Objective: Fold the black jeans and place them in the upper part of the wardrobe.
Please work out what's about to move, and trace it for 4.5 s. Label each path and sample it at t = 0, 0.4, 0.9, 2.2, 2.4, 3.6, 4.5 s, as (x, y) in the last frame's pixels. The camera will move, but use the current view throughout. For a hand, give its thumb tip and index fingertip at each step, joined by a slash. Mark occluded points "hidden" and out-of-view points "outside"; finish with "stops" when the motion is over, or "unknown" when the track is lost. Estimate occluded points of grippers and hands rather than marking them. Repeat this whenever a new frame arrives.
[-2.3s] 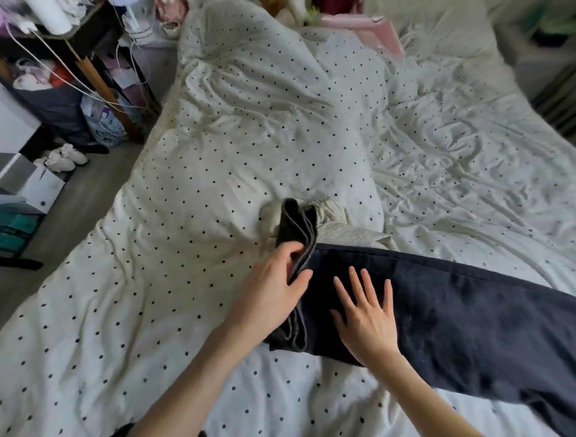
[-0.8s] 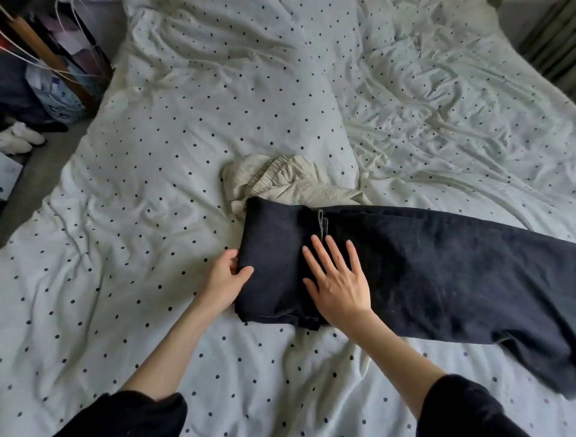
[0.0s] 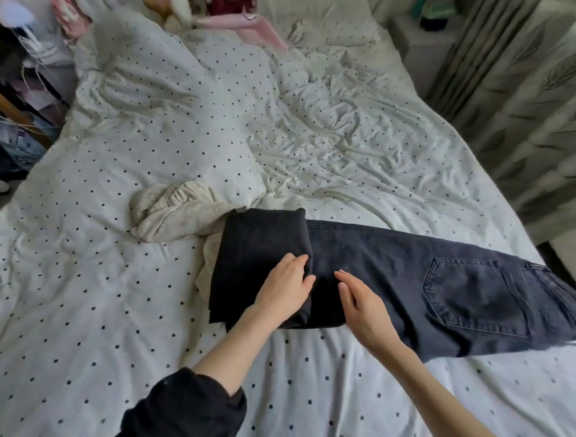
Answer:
black jeans: (396, 284) (378, 281) (377, 283) (469, 288) (448, 291) (441, 306) (392, 322)
left hand: (312, 270)/(307, 250) (268, 279)/(257, 266) (233, 283)/(224, 256) (374, 270)/(365, 262) (355, 305)/(356, 268) (339, 304)/(319, 262) (378, 346)/(385, 334)
right hand: (340, 283)/(334, 266) (265, 245)/(265, 224) (279, 278)/(286, 260) (421, 259)/(417, 237) (378, 263)/(378, 243) (363, 320)/(364, 284) (431, 333)/(429, 319)

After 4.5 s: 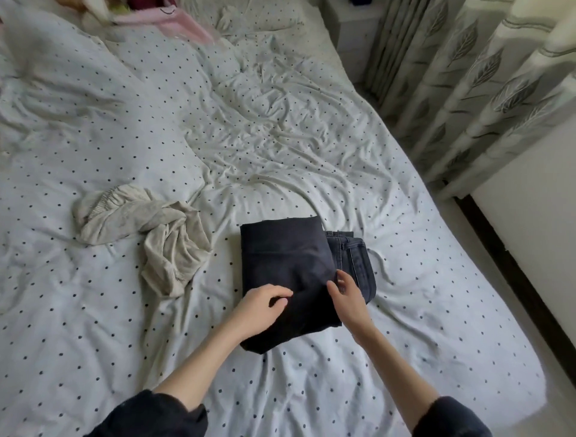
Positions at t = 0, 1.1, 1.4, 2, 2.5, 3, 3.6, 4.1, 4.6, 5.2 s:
black jeans: (299, 278) (310, 279) (311, 283) (314, 283) (373, 317) outside hidden hidden hidden hidden
left hand: (283, 296)/(292, 288) (277, 278)/(255, 262) (280, 274)/(269, 270) (277, 271)/(274, 264) (332, 281)/(333, 271) outside unknown
right hand: (328, 281)/(331, 272) (347, 267)/(353, 270) (346, 270)/(367, 266) (360, 275)/(360, 272) (458, 353)/(457, 340) unknown

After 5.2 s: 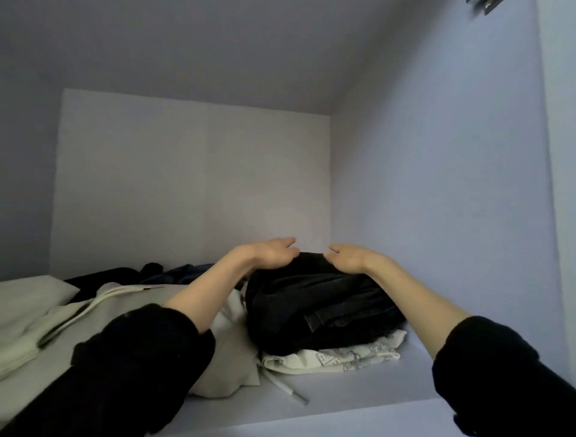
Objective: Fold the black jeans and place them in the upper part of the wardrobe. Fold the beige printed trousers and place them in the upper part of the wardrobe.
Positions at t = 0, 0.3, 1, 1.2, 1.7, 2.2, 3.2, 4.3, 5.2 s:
black jeans: (317, 302) (317, 310) (247, 371) (247, 371) hidden hidden hidden hidden hidden
left hand: (295, 247)/(292, 235) (304, 285)/(298, 274) (362, 382)/(394, 343) unknown
right hand: (324, 253)/(329, 245) (326, 276)/(330, 269) (479, 403)/(451, 359) unknown

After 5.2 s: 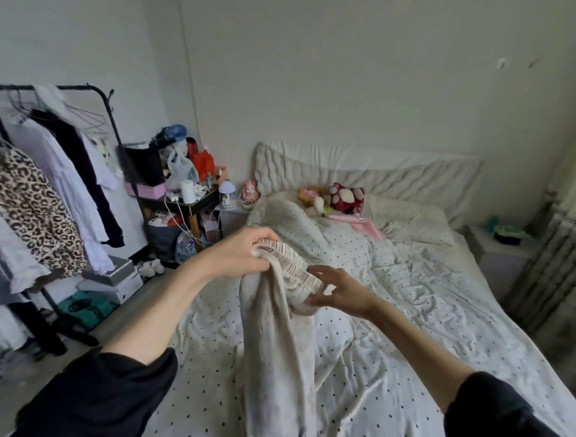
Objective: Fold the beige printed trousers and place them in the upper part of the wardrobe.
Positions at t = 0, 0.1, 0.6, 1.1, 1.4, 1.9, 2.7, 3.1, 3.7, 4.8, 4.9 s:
beige printed trousers: (279, 347) (276, 350) (286, 333) (271, 288) (266, 237) (273, 246) (253, 182) (248, 114) (276, 288) outside outside
left hand: (269, 262)/(283, 252) (262, 263)/(275, 258) (246, 285)/(253, 240) (211, 213)/(207, 200) (187, 134)/(193, 137) (188, 151)/(192, 155) (178, 95)/(187, 102) (162, 31)/(170, 44) (202, 303)/(205, 314) outside outside
right hand: (303, 299)/(300, 282) (305, 302)/(304, 280) (322, 248)/(318, 243) (318, 197)/(318, 199) (323, 127)/(320, 126) (323, 147)/(335, 160) (290, 100)/(287, 105) (308, 52)/(303, 51) (340, 279)/(335, 286) outside outside

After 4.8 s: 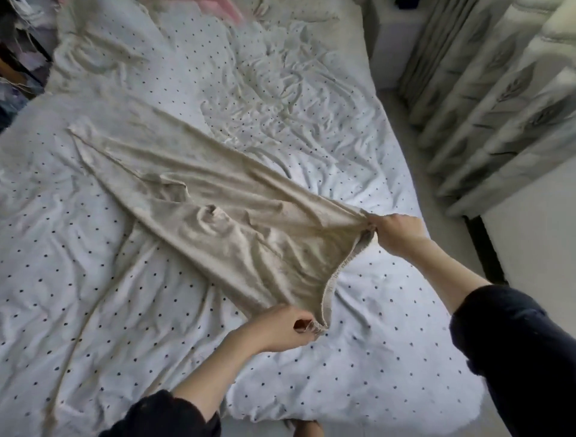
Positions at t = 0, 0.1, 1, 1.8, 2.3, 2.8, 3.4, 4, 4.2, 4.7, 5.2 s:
beige printed trousers: (229, 212) (253, 209) (300, 227) (254, 209) (230, 209) (212, 213) (254, 233) (265, 212) (269, 211) (278, 212) (294, 225)
left hand: (315, 333)/(298, 335) (357, 328)/(340, 327) (331, 313)/(340, 308) (156, 223)/(172, 204) (132, 198)/(123, 199) (43, 194)/(10, 191) (90, 197)/(96, 195) (162, 176)/(163, 176) (145, 148)/(148, 148) (139, 124)/(141, 118) (153, 172)/(158, 159)
right hand: (380, 221)/(360, 203) (405, 218)/(386, 203) (429, 313)/(421, 314) (226, 241)/(239, 223) (163, 214)/(180, 210) (139, 231)/(151, 235) (167, 205)/(179, 202) (181, 208)/(172, 188) (158, 180)/(159, 180) (130, 190)/(136, 193) (209, 197)/(222, 187)

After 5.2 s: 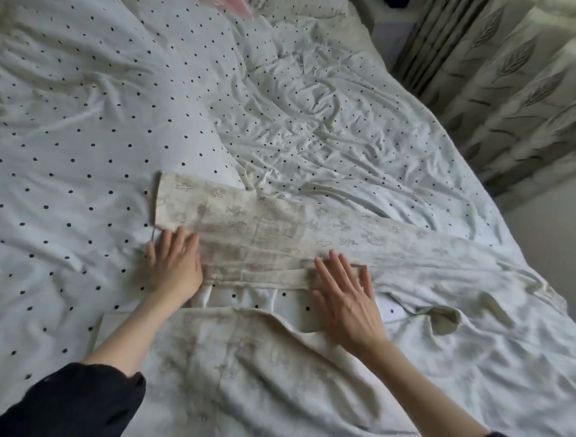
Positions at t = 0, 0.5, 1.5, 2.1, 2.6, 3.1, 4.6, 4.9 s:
beige printed trousers: (387, 284) (347, 295) (347, 295) (340, 301) (343, 308) (337, 280) (335, 280) (299, 266)
left hand: (197, 248)/(196, 224) (410, 329)/(412, 308) outside/(489, 403) outside/(399, 417) outside (416, 258)/(411, 252) (469, 243)/(475, 230) (445, 268)/(420, 247)
right hand: (317, 287)/(321, 262) (480, 364)/(472, 339) outside outside/(543, 413) outside (564, 339)/(556, 333) (559, 280)/(561, 274) (488, 282)/(476, 265)

